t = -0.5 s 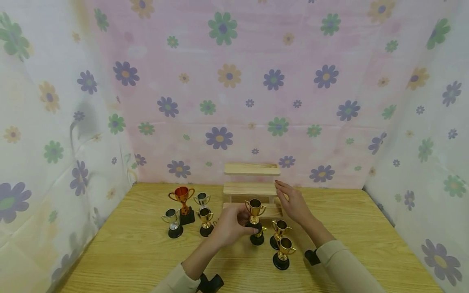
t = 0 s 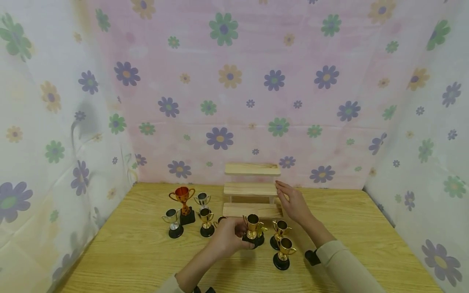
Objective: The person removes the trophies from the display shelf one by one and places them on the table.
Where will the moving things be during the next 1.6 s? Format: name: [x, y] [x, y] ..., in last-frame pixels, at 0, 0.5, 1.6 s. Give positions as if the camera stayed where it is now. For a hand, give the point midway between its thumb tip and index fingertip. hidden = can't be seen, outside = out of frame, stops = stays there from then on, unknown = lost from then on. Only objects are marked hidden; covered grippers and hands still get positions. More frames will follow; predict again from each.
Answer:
small gold trophy cup with black base: [252, 230] [250, 240] [246, 247]
left hand: [248, 240] [246, 251] [240, 258]

